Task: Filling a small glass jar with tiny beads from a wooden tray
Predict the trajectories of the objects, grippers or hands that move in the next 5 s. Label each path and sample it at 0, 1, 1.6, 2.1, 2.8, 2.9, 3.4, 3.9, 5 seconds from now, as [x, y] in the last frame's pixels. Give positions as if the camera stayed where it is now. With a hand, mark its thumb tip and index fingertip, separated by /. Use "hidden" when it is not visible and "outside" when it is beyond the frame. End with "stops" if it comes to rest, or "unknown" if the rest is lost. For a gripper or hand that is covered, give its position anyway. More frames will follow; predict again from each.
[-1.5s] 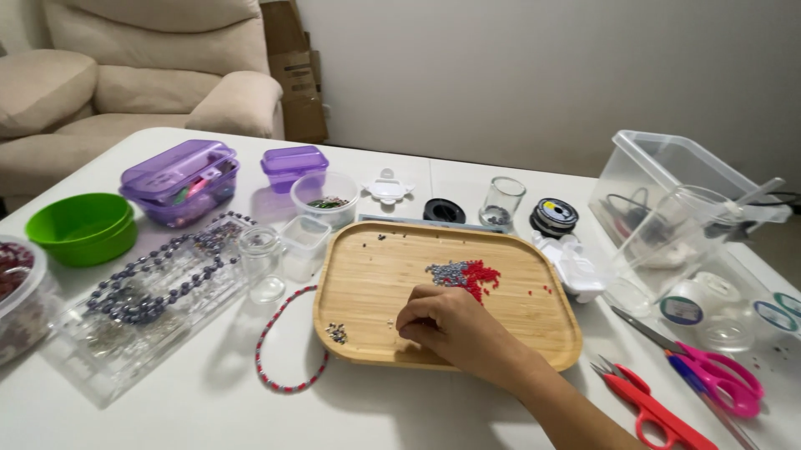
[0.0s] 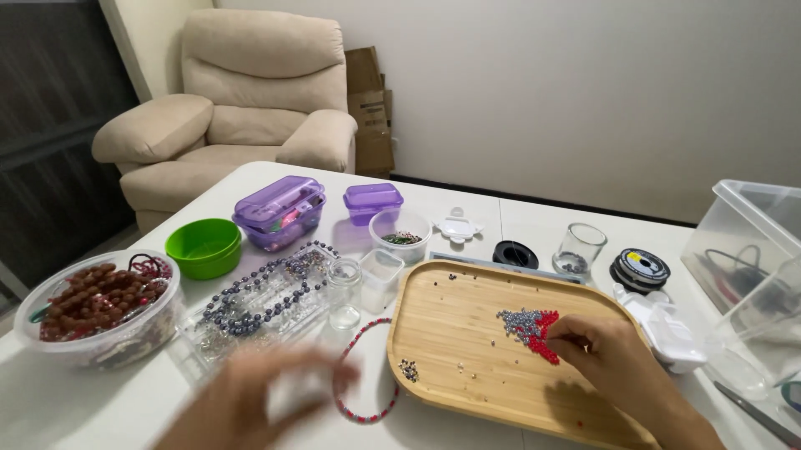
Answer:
small clear glass jar: [343, 294] [343, 294] [343, 294] [385, 297] [475, 297] [478, 306] [485, 313] stops
right hand: [552, 346]/[549, 347] [569, 364]/[564, 368] [568, 362]/[562, 363] [573, 335]/[567, 334] [528, 290]/[529, 291] [555, 327]/[554, 330] [554, 361]/[552, 360] [548, 359]/[539, 352] [553, 343]/[547, 333]

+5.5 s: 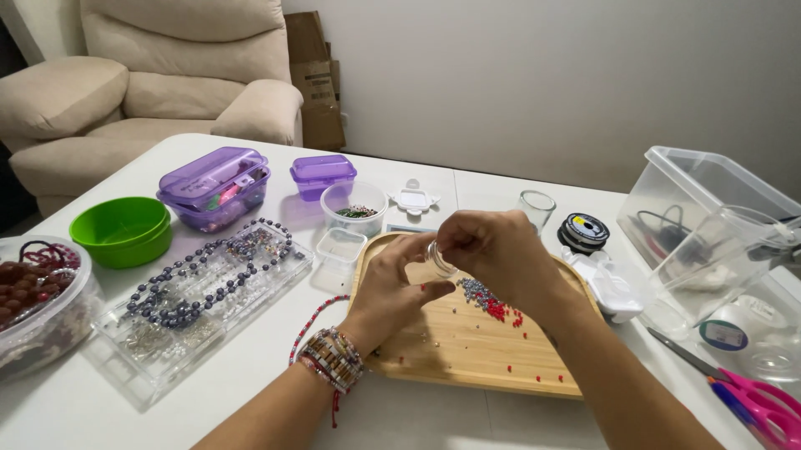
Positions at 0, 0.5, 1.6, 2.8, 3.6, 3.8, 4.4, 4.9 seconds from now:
small clear glass jar: [431, 265] [411, 251] [391, 235] [363, 225] [465, 290] [467, 291] [469, 297] [460, 286]
left hand: [456, 291]/[442, 235] [436, 264]/[421, 228] [424, 257]/[404, 216] [390, 228]/[374, 199] [473, 320]/[474, 266] [479, 320]/[473, 267] [478, 326]/[477, 272] [470, 313]/[468, 261]
right hand: [446, 254]/[445, 248] [423, 303]/[421, 305] [439, 233]/[434, 234] [400, 332]/[396, 335] [516, 317]/[514, 317] [514, 363]/[511, 361] [509, 336]/[511, 341] [526, 313]/[523, 302]

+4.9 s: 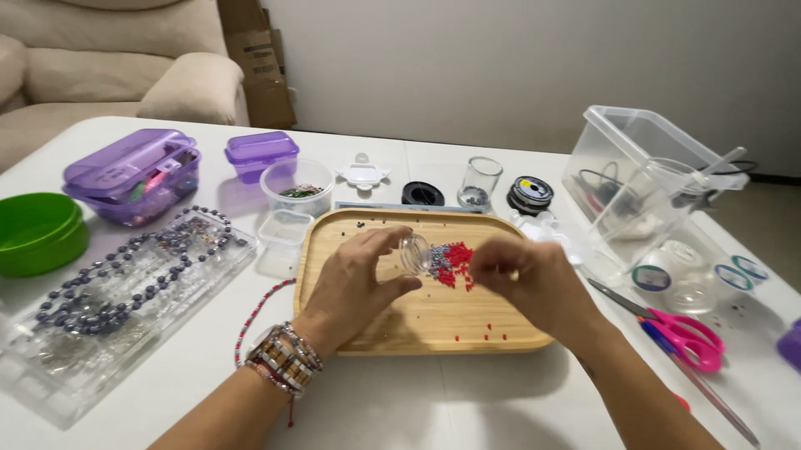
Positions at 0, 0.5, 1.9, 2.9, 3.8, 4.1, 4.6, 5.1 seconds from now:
small clear glass jar: [405, 257] [407, 264] [402, 252] [402, 250] [419, 271] [424, 269] stops
left hand: [418, 284]/[413, 232] [419, 289]/[414, 236] [429, 279]/[403, 227] [427, 278]/[404, 226] [441, 298]/[424, 241] [440, 298]/[423, 239] [443, 298]/[425, 241] [447, 300]/[429, 242]
right hand: [473, 278]/[470, 268] [494, 337]/[486, 339] [485, 315]/[477, 310] [458, 341]/[452, 342] [435, 266]/[431, 272] [526, 232]/[518, 221] [529, 273]/[521, 267] [467, 266]/[471, 215]

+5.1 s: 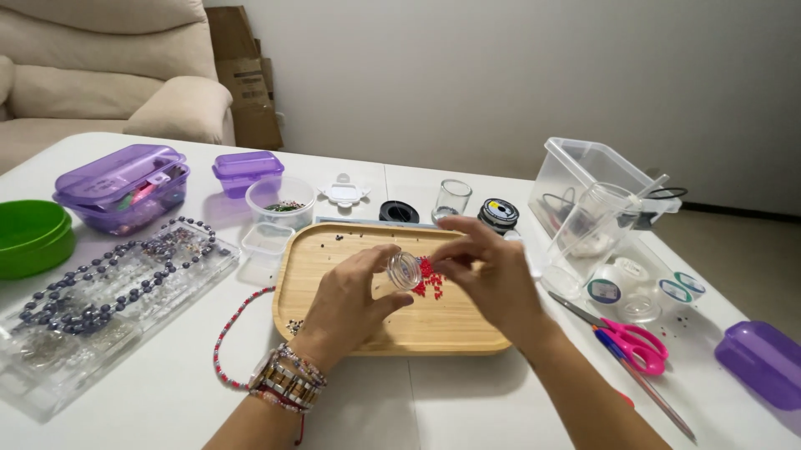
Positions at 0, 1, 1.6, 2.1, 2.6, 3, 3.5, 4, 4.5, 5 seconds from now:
right hand: [431, 269]/[434, 224] [487, 280]/[480, 276] [484, 282]/[469, 263] [418, 258]/[408, 242] [439, 295]/[430, 300] [433, 297]/[434, 300] [437, 302]/[438, 299] [408, 263]/[397, 265] [450, 262]/[429, 254] [441, 278]/[435, 271]

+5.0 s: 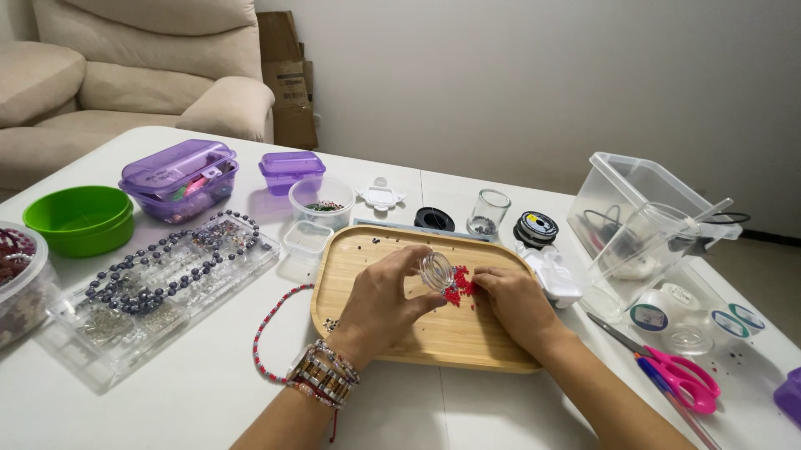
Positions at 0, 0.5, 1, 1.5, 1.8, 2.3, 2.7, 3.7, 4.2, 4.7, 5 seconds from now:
small clear glass jar: [429, 275] [431, 275] [424, 276] [403, 257] [405, 256] [406, 258] [407, 259] [425, 270] stops
left hand: [446, 299]/[432, 250] [446, 302]/[433, 252] [449, 296]/[434, 251] [432, 277]/[415, 241] [437, 276]/[414, 238] [433, 278]/[415, 240] [434, 278]/[417, 243] [447, 295]/[430, 249] stops
right hand: [476, 288]/[470, 281] [475, 279]/[475, 280] [444, 263]/[435, 262] [407, 248]/[395, 233] [481, 272]/[479, 264] [520, 363]/[503, 363] [541, 362]/[530, 372] [493, 266]/[491, 248] [476, 260]/[466, 253] [532, 376]/[472, 346] [553, 374]/[503, 363]

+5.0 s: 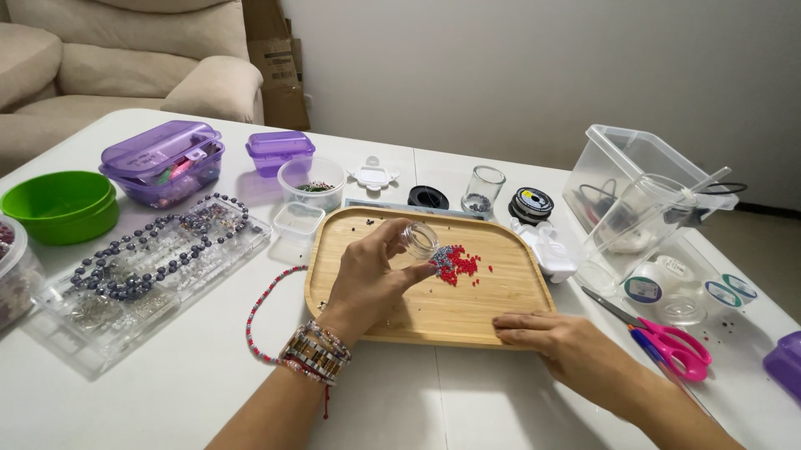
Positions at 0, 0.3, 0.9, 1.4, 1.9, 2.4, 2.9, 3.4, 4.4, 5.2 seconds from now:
bunch of tiny red beads: [461, 265] [461, 265] [461, 265] [461, 265] [461, 265] [461, 265] [461, 265] [455, 269] [457, 281] [457, 281]
right hand: [547, 347]/[498, 338] [537, 339]/[520, 340] [537, 343]/[528, 342] [503, 274]/[500, 265] [425, 240]/[417, 240] [495, 255]/[476, 233] [511, 237]/[493, 214] [471, 282]/[456, 270] [432, 241]/[423, 242] [453, 228]/[443, 223]

